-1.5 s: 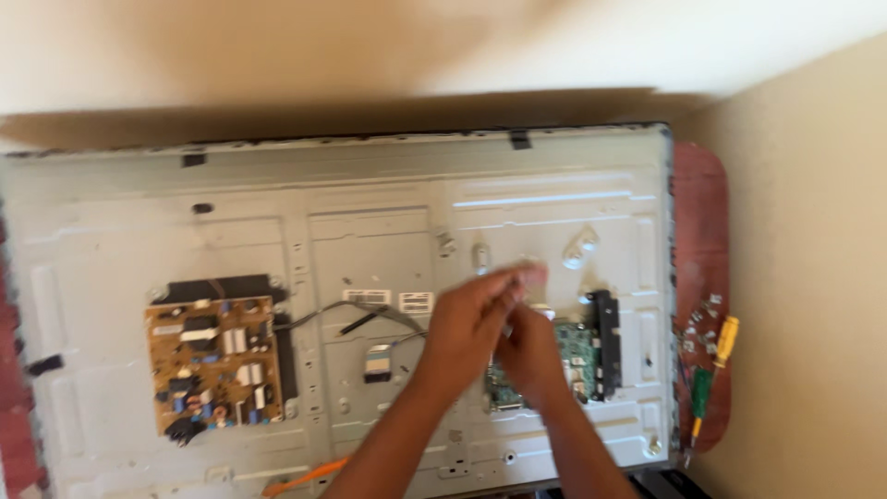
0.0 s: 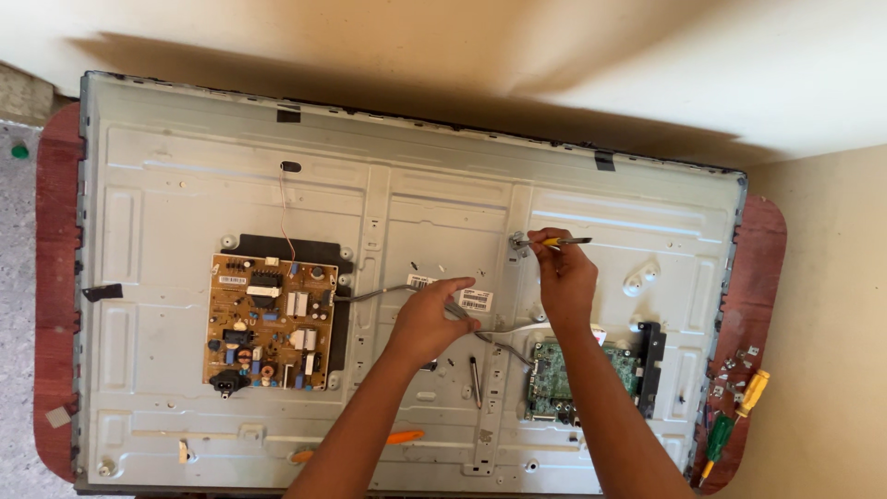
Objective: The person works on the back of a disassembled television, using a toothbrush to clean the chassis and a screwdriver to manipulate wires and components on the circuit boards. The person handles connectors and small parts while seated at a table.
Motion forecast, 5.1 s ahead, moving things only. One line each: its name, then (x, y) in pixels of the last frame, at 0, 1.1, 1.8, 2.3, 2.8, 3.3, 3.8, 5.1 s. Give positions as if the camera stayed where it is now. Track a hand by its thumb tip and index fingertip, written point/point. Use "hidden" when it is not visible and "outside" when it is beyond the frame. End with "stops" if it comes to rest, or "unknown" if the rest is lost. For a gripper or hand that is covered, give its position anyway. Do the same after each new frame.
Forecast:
small yellow-handled screwdriver: (557, 241) (552, 241) (561, 237) (563, 241) (555, 236) (559, 233) (564, 236) (536, 223)
left hand: (479, 329)/(471, 280) (481, 325)/(474, 279) (560, 241)/(566, 233) (566, 250)/(581, 232) (567, 240)/(568, 217) (569, 239)/(572, 224) (566, 231)/(573, 219) (530, 209)/(533, 196)

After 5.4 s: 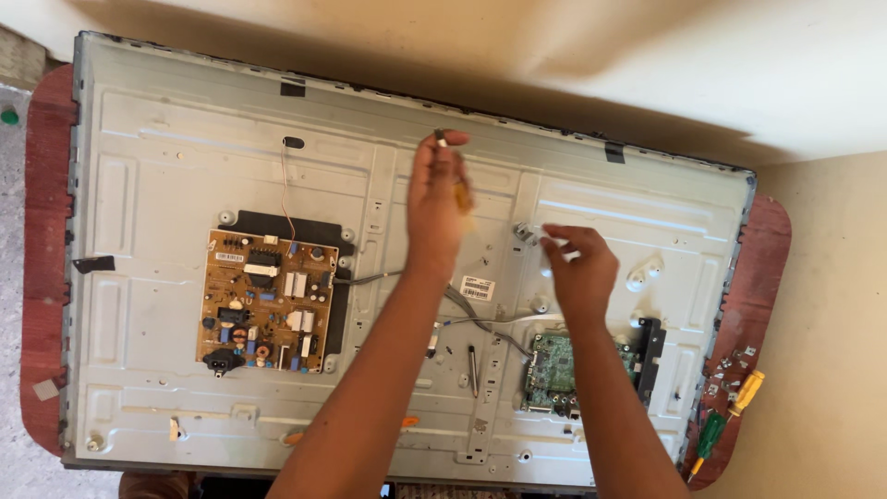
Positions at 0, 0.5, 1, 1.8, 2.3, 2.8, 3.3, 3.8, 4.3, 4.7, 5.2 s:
small yellow-handled screwdriver: (460, 191) (406, 234) (469, 235) (492, 243) (493, 268) (481, 279) (483, 282) (485, 278) (489, 277) (481, 284) (476, 289)
small metal bracket clip: (525, 233) (525, 233) (525, 233) (519, 255) (514, 284) (517, 281) (514, 286) (512, 288) (516, 285) (509, 291) (507, 299)
left hand: (448, 151)/(464, 144) (430, 229)/(435, 221) (487, 241)/(488, 225) (514, 244)/(506, 244) (521, 273)/(512, 272) (502, 284)/(507, 275) (500, 286)/(503, 280) (500, 284)/(502, 280) (502, 283)/(504, 283) (499, 286)/(499, 290) (495, 294)/(500, 297)
right hand: (541, 243)/(543, 229) (497, 252)/(497, 256) (530, 259)/(536, 258) (522, 257)/(530, 249) (519, 282)/(517, 279) (521, 288)/(516, 282) (518, 291)/(514, 290) (520, 290)/(513, 287) (519, 289)/(519, 285) (525, 292)/(517, 288) (518, 293)/(515, 296)

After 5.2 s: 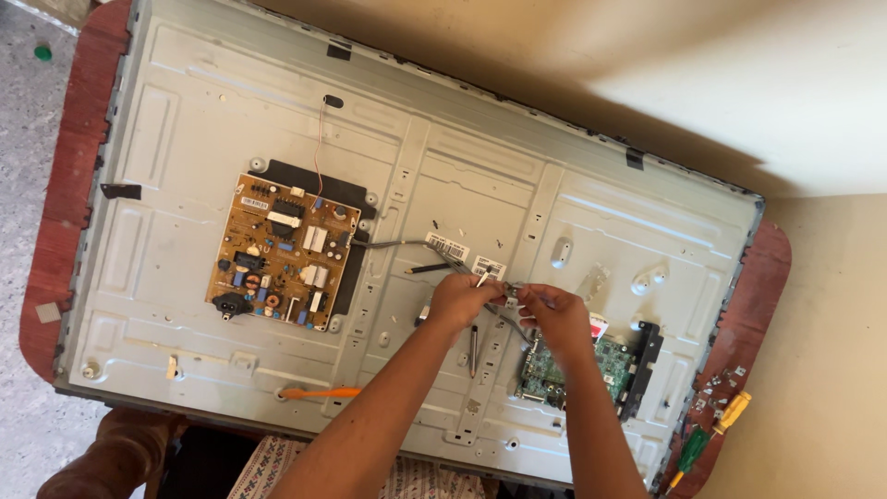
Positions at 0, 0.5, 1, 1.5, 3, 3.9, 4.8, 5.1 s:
small yellow-handled screwdriver: (481, 281) (483, 281) (457, 272) (445, 271) (477, 268) (487, 275) (485, 285) (475, 293)
small metal bracket clip: (511, 292) (512, 294) hidden hidden (500, 283) (512, 293) (502, 303) (503, 309)
left hand: (499, 288)/(503, 293) (501, 286)/(502, 289) (478, 273)/(478, 279) (464, 271)/(464, 280) (494, 275)/(488, 273) (505, 282)/(503, 283) (501, 287)/(494, 292) (502, 303)/(496, 305)
right hand: (523, 290)/(518, 293) (520, 290)/(521, 291) (537, 285)/(538, 274) (540, 291)/(546, 288) (510, 288)/(509, 280) (522, 290)/(520, 291) (507, 298)/(514, 295) (511, 307)/(513, 303)

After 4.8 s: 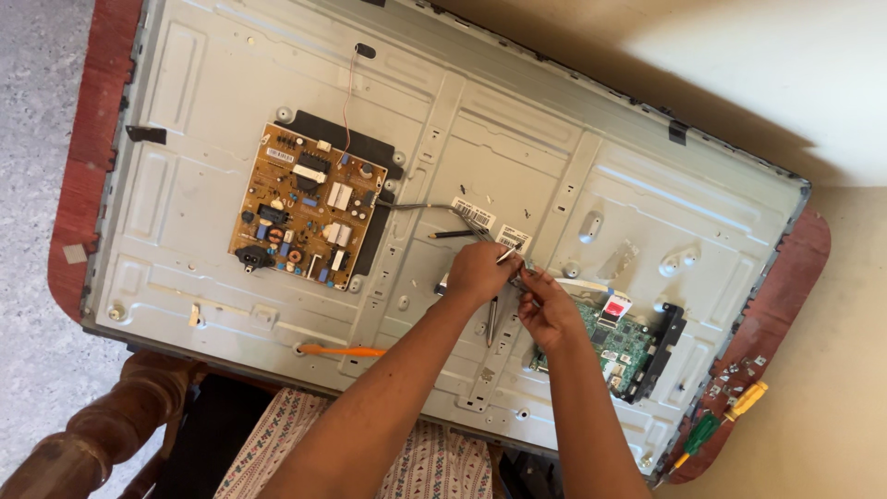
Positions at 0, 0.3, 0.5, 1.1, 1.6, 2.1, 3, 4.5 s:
small yellow-handled screwdriver: (504, 256) (494, 263) (499, 276) hidden hidden hidden (531, 388) (622, 393)
small metal bracket clip: (520, 276) (521, 282) (524, 294) (713, 362) hidden hidden hidden hidden
left hand: (521, 259)/(513, 263) (521, 275)/(514, 276) (523, 285)/(517, 291) (551, 326)/(544, 327) (476, 298)/(483, 309) (487, 291)/(498, 303) (481, 282)/(494, 284) (555, 338)/(570, 323)
right hand: (525, 270)/(532, 268) (529, 280)/(531, 276) (534, 288)/(532, 285) (695, 364)/(718, 361) (694, 341)/(711, 342) (704, 347)/(717, 344) (527, 389)/(524, 379) (585, 380)/(609, 374)

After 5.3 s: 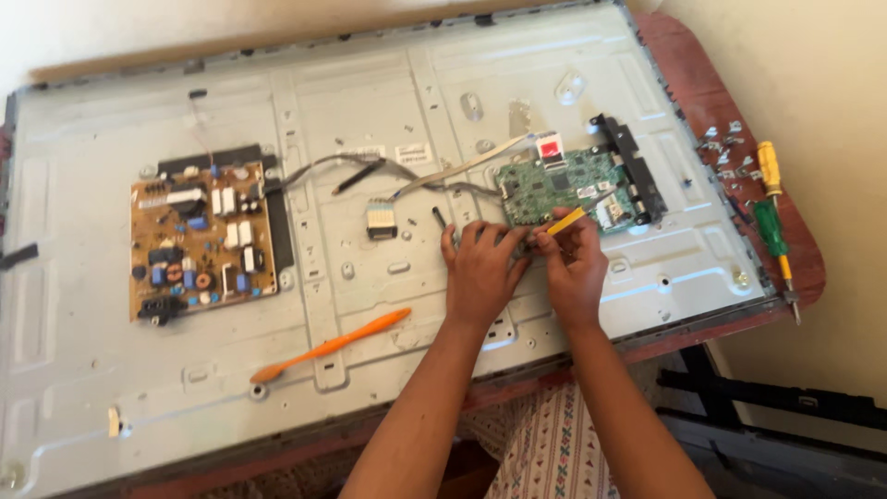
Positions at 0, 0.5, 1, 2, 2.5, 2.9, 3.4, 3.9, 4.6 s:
small yellow-handled screwdriver: (565, 220) (564, 221) (541, 220) (549, 215) (542, 198) (528, 193) (521, 190) (500, 203) (530, 202)
left hand: (527, 261)/(525, 229) (531, 256)/(529, 226) (519, 243)/(512, 196) (553, 214)/(564, 192) (553, 205)/(548, 193) (534, 207)/(536, 183) (528, 199)/(529, 177) (521, 212)/(527, 197) (531, 211)/(546, 185)
right hand: (542, 233)/(558, 210) (541, 234)/(553, 214) (526, 233)/(533, 222) (527, 229)/(530, 217) (524, 230)/(528, 214) (518, 227)/(519, 204) (512, 224)/(513, 209) (498, 231)/(506, 217) (513, 231)/(518, 218)

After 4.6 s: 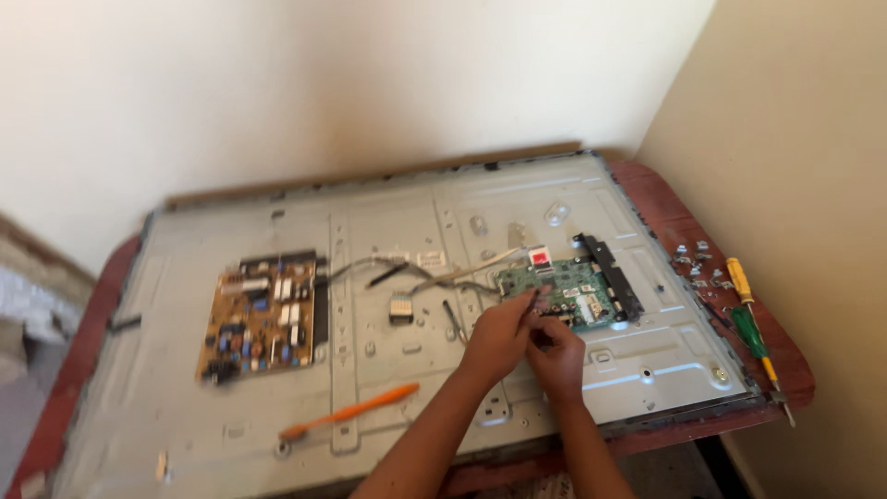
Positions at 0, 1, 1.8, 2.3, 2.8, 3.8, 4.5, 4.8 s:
small yellow-handled screwdriver: (534, 308) (532, 300) (523, 294) (523, 301) (523, 302) (456, 319) (470, 361) (478, 371)
left hand: (532, 314)/(544, 293) (533, 312)/(535, 294) (529, 308)/(524, 291) (529, 307)/(525, 296) (531, 309)/(524, 300) (441, 310)/(448, 312) (457, 348)/(462, 346) (466, 358)/(472, 355)
right hand: (522, 334)/(526, 323) (528, 325)/(531, 310) (524, 323)/(524, 307) (518, 326)/(521, 310) (519, 326)/(519, 311) (539, 324)/(538, 314) (525, 360)/(529, 355) (654, 296)/(659, 289)

